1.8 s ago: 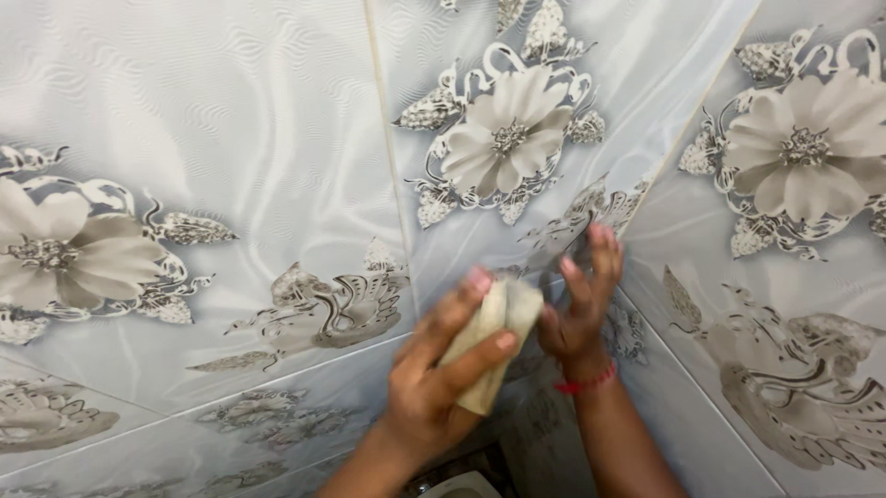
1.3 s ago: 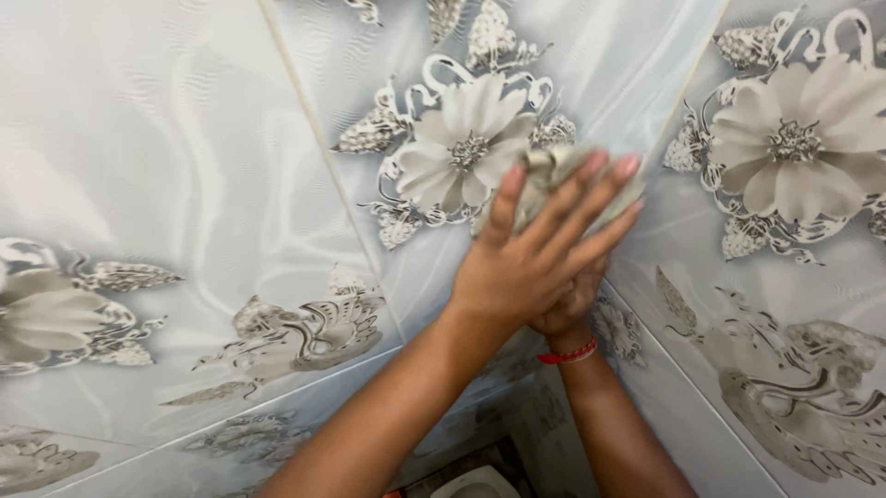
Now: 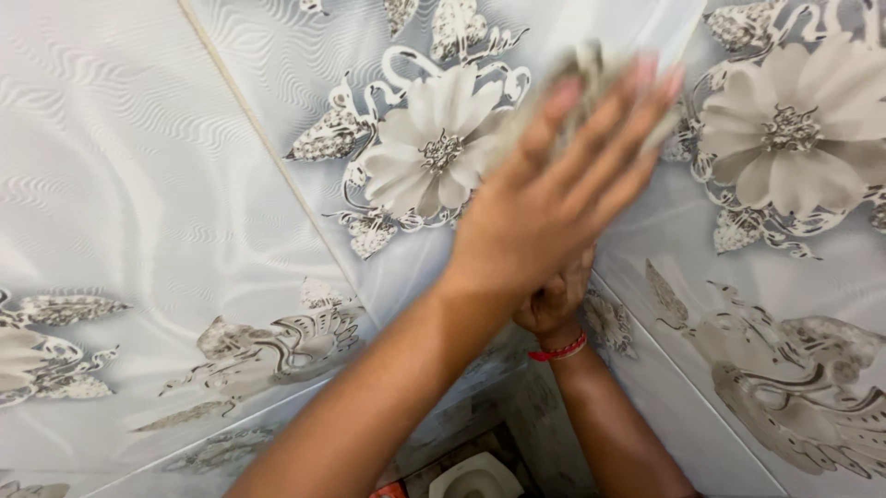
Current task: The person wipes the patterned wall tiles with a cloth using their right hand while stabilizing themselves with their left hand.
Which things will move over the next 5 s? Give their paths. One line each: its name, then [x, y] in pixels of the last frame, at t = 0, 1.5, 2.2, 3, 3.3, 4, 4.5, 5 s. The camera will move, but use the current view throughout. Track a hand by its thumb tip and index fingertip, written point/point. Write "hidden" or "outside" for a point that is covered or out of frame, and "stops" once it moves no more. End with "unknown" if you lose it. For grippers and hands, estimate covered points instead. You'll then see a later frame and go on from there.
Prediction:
folded beige cloth: [588, 111] [455, 205] [415, 240] [412, 278] [341, 195] [371, 230] [437, 274] [398, 131]
left hand: [598, 183]/[643, 128] [493, 241]/[514, 195] [461, 261]/[470, 223] [450, 285]/[462, 255] [395, 213]/[426, 179] [409, 247]/[434, 210] [484, 298]/[499, 257] [460, 180]/[482, 127]
right hand: [511, 278]/[534, 248] [516, 285]/[552, 267] [515, 284]/[544, 256] [518, 285]/[547, 258] [519, 287]/[547, 258] [532, 285]/[547, 256] stops

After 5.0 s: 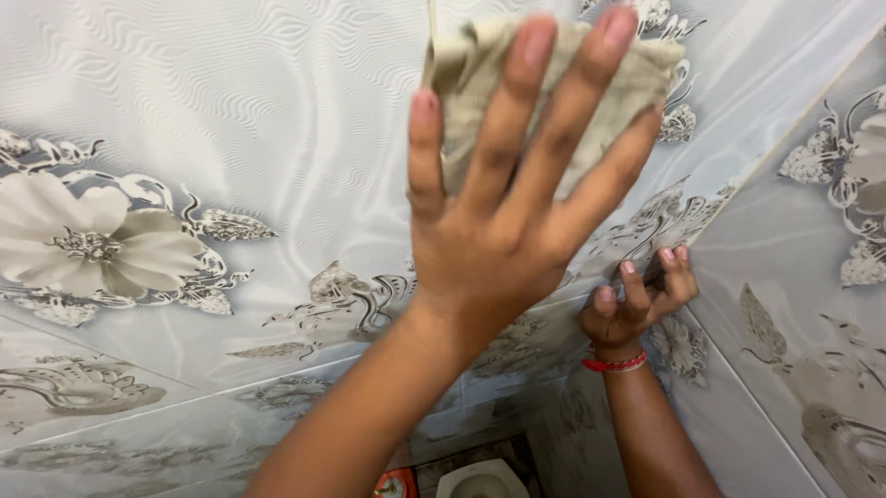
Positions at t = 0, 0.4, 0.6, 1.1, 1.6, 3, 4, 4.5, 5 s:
folded beige cloth: [540, 108] [557, 249] [586, 166] [576, 267] [695, 189] [485, 223] [484, 331] [479, 410] [614, 388]
left hand: [592, 165]/[632, 113] [596, 288]/[606, 255] [612, 228]/[641, 181] [606, 303]/[624, 271] [710, 254]/[715, 210] [528, 237]/[547, 217] [517, 350]/[518, 338] [457, 426]/[444, 394] [439, 394]/[408, 348]
right hand: [612, 290]/[626, 262] [599, 280]/[627, 263] [605, 289]/[627, 264] [626, 287]/[648, 282] [598, 273]/[628, 270] [608, 287]/[622, 279] [603, 290]/[620, 283] [527, 429]/[528, 339] [526, 377]/[531, 330]

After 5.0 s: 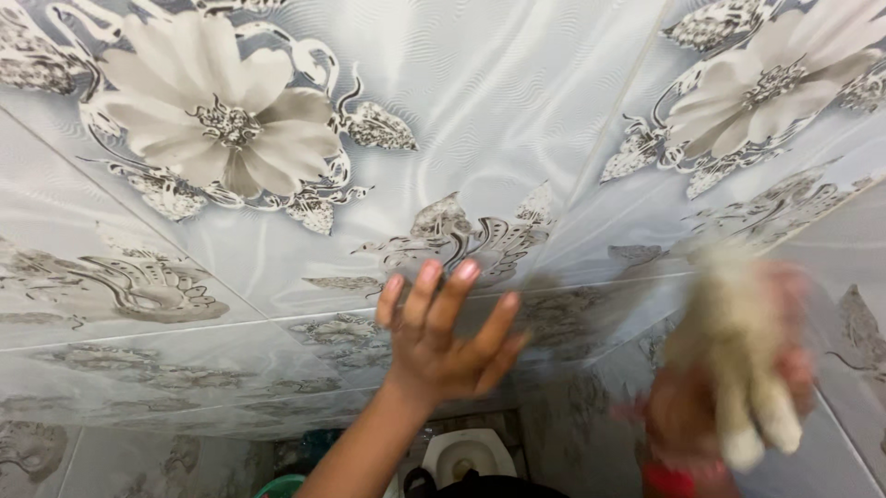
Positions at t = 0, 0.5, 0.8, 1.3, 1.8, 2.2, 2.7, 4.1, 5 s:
folded beige cloth: [741, 353] [585, 260] [672, 238] [615, 257] [680, 168] [600, 261] [653, 238] [685, 249] [646, 238]
left hand: [521, 341]/[501, 289] [525, 323]/[523, 246] [533, 321]/[530, 246] [527, 335]/[510, 255] [525, 326]/[503, 249] [525, 324]/[511, 249] [526, 319]/[515, 251] [523, 340]/[513, 250] [524, 332]/[511, 247]
right hand: [627, 334]/[645, 286] [522, 283]/[547, 252] [619, 236]/[644, 226] [560, 273]/[581, 252] [584, 196]/[637, 158] [538, 273]/[554, 252] [616, 235]/[650, 222] [671, 247]/[710, 236] [626, 240]/[661, 223]

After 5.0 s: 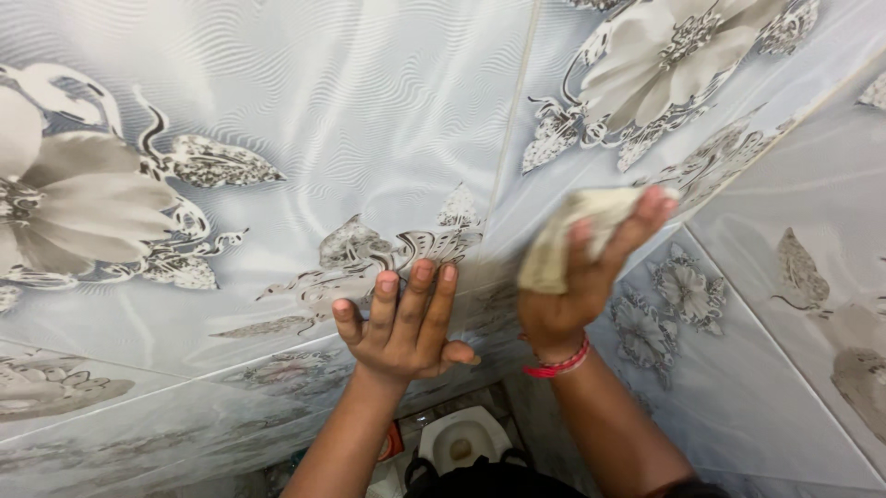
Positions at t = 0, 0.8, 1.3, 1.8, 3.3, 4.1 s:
folded beige cloth: [584, 235] [547, 252] [596, 203] [535, 284] [643, 243] [547, 271]
left hand: [473, 352]/[448, 261] [473, 356]/[450, 264] [469, 358]/[446, 266] [470, 356]/[449, 266] [537, 266]/[555, 220] [513, 296]/[515, 247]
right hand: [566, 237]/[595, 220] [501, 270]/[517, 247] [525, 206]/[546, 188] [495, 306]/[493, 292] [624, 243]/[672, 226] [515, 313]/[540, 265]

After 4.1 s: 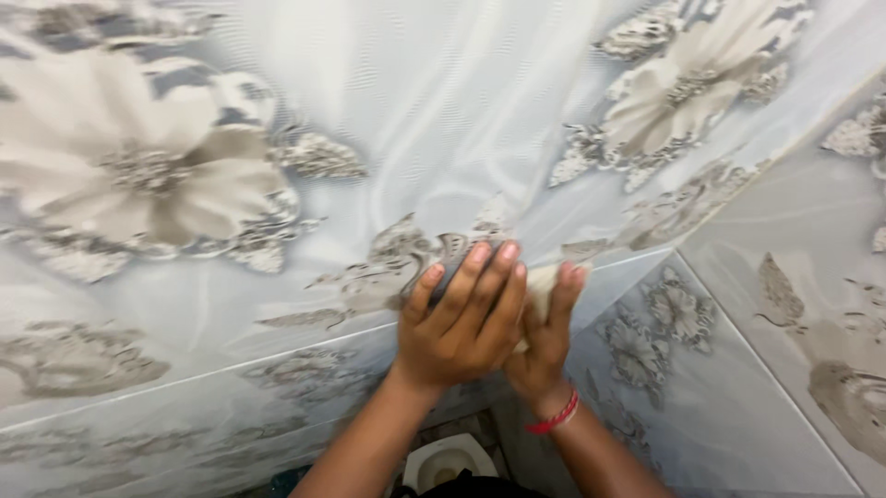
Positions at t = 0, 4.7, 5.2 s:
folded beige cloth: [543, 288] outside outside
left hand: [513, 308]/[515, 263] outside outside
right hand: [512, 327]/[537, 282] outside outside

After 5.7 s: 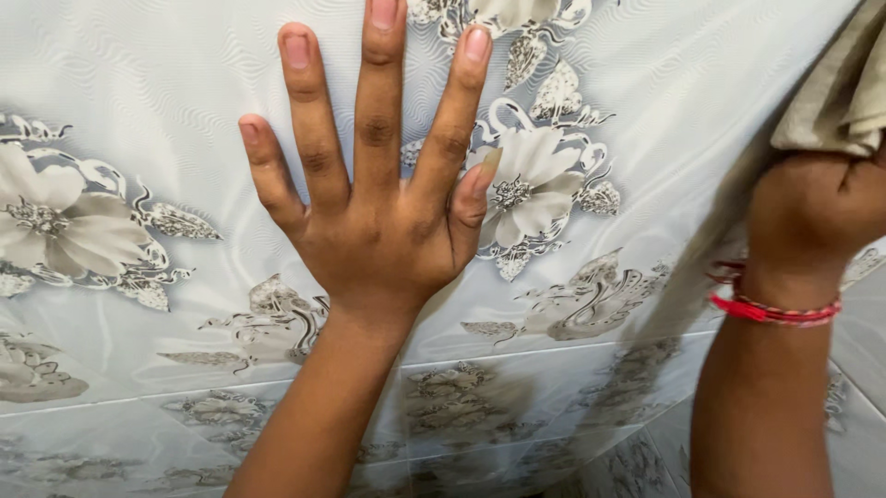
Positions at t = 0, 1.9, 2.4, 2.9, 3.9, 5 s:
folded beige cloth: [838, 90] [663, 201] [642, 218] [725, 185] [580, 266] [690, 200]
left hand: [478, 171]/[474, 35] [485, 178]/[476, 54] [473, 184]/[471, 62] [472, 180]/[464, 77] [467, 182]/[460, 75] [460, 182]/[453, 80]
right hand: [724, 93]/[780, 28] [608, 207]/[612, 184] [589, 224]/[609, 196] [654, 186]/[711, 149] [535, 271]/[543, 252] [655, 216]/[684, 182]

